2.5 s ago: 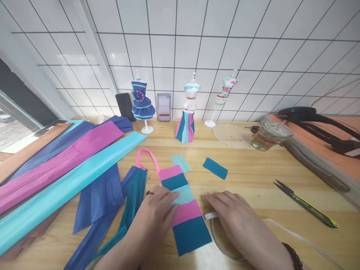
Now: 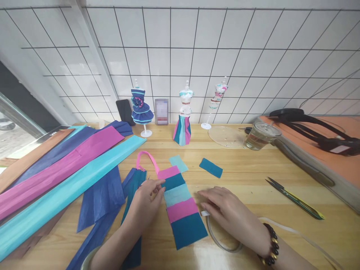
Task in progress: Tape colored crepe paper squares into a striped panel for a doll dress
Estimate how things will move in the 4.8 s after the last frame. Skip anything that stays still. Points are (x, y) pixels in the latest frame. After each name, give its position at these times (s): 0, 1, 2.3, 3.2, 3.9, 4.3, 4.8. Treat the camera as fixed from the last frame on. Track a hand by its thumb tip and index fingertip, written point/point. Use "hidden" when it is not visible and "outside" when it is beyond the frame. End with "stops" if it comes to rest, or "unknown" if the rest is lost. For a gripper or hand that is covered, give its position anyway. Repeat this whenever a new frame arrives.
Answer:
light blue crepe paper square: (178, 164) (174, 162) outside outside stops
left hand: (162, 188)/(165, 184) (162, 191)/(168, 187) (174, 204)/(178, 199) (163, 193)/(168, 190) (163, 195)/(170, 194) (162, 194)/(169, 195) (174, 204)/(170, 224)
right hand: (203, 202)/(195, 199) (186, 180)/(179, 178) (217, 258)/(207, 258) (178, 230)/(176, 231) (180, 225)/(172, 225) (179, 224)/(174, 227) (185, 209)/(187, 223)

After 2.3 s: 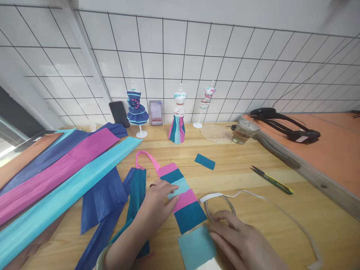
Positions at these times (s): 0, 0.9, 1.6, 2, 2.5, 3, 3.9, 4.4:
yellow and black thread snips: (273, 181) (273, 181) (273, 181) (273, 181) (273, 181) (273, 181) (262, 175) (246, 187)
left hand: (177, 195)/(179, 190) (165, 187)/(170, 184) (165, 188)/(171, 186) (164, 188)/(171, 188) (177, 193)/(174, 212) (194, 205)/(188, 218) (189, 205)/(185, 216) (192, 202)/(184, 215)
right hand: (217, 232)/(209, 235) (182, 217)/(179, 219) (182, 213)/(175, 214) (182, 212)/(177, 216) (187, 197)/(189, 209) (188, 216)/(190, 233) (270, 182)/(263, 181) (252, 189)/(244, 184)

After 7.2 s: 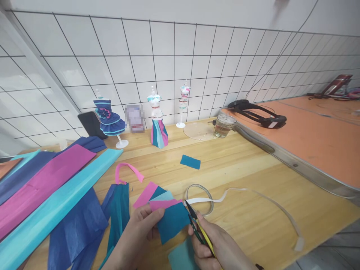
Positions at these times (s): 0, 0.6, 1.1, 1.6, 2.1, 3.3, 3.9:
striped crepe paper panel: (164, 207) (164, 206) (163, 206) (162, 207) (163, 205) (179, 223) (181, 242)
yellow and black thread snips: (199, 229) (196, 226) (196, 226) (197, 227) (204, 227) (220, 212) hidden
left hand: (167, 207)/(177, 214) (168, 207)/(176, 215) (168, 209)/(170, 224) (169, 212)/(169, 221) (169, 206)/(169, 224) (187, 237)/(179, 256) outside/(212, 269)
right hand: (196, 211)/(188, 233) (193, 209)/(188, 233) (191, 206)/(189, 232) (192, 210)/(188, 232) (198, 212)/(194, 231) (224, 219)/(224, 216) (181, 196)/(178, 192)

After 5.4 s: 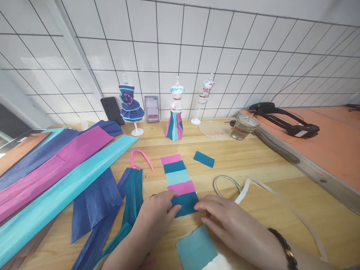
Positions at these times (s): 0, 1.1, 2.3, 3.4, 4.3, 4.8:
double-sided tape roll with trailing backing: (227, 189) (227, 189) (210, 196) (220, 199) (222, 194) (221, 193)
left hand: (176, 205)/(179, 199) (180, 201)/(181, 200) (190, 222)/(190, 208) (178, 212)/(177, 220) (175, 213)/(172, 220) (175, 214)/(171, 221)
right hand: (205, 216)/(193, 214) (235, 208)/(234, 217) (221, 221)/(203, 213) (220, 207)/(212, 210) (209, 201)/(209, 212) (207, 201)/(210, 213)

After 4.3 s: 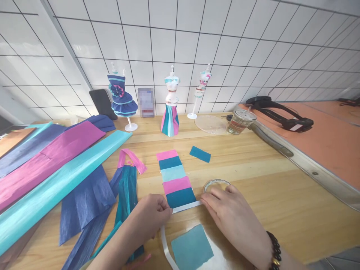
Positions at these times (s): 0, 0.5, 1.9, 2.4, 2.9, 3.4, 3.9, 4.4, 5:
double-sided tape roll with trailing backing: (218, 189) (217, 188) (217, 188) (218, 193) (223, 203) stops
left hand: (170, 210)/(167, 217) (170, 211)/(165, 218) (166, 211)/(165, 212) (165, 213)/(165, 209) (161, 214)/(162, 211) (170, 215)/(162, 218) (172, 227)/(167, 223) (172, 201)/(164, 200) (178, 204)/(168, 219)
right hand: (205, 197)/(204, 207) (203, 197)/(205, 208) (204, 197)/(207, 210) (206, 208)/(196, 194) (181, 219)/(173, 213) (180, 222)/(175, 224) (179, 226)/(169, 228) (182, 220)/(174, 224) (191, 218)/(182, 225)

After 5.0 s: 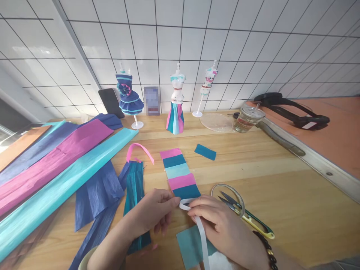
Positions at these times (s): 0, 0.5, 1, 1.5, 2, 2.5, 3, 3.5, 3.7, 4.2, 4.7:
left hand: (183, 199)/(174, 213) (187, 197)/(177, 212) (182, 206)/(178, 216) (182, 205)/(174, 218) (181, 205)/(174, 219) (179, 205)/(172, 218) (176, 208)/(172, 213) (174, 209)/(172, 215) (175, 210)/(173, 215) (173, 210)/(170, 216) (175, 209)/(167, 220)
right hand: (196, 212)/(187, 219) (200, 208)/(189, 214) (198, 209)/(187, 213) (197, 207)/(187, 212) (198, 208)/(187, 213) (198, 207)/(188, 213) (203, 208)/(201, 214) (229, 193)/(241, 204) (234, 189)/(241, 199) (269, 181)/(257, 176) (209, 227)/(204, 231)

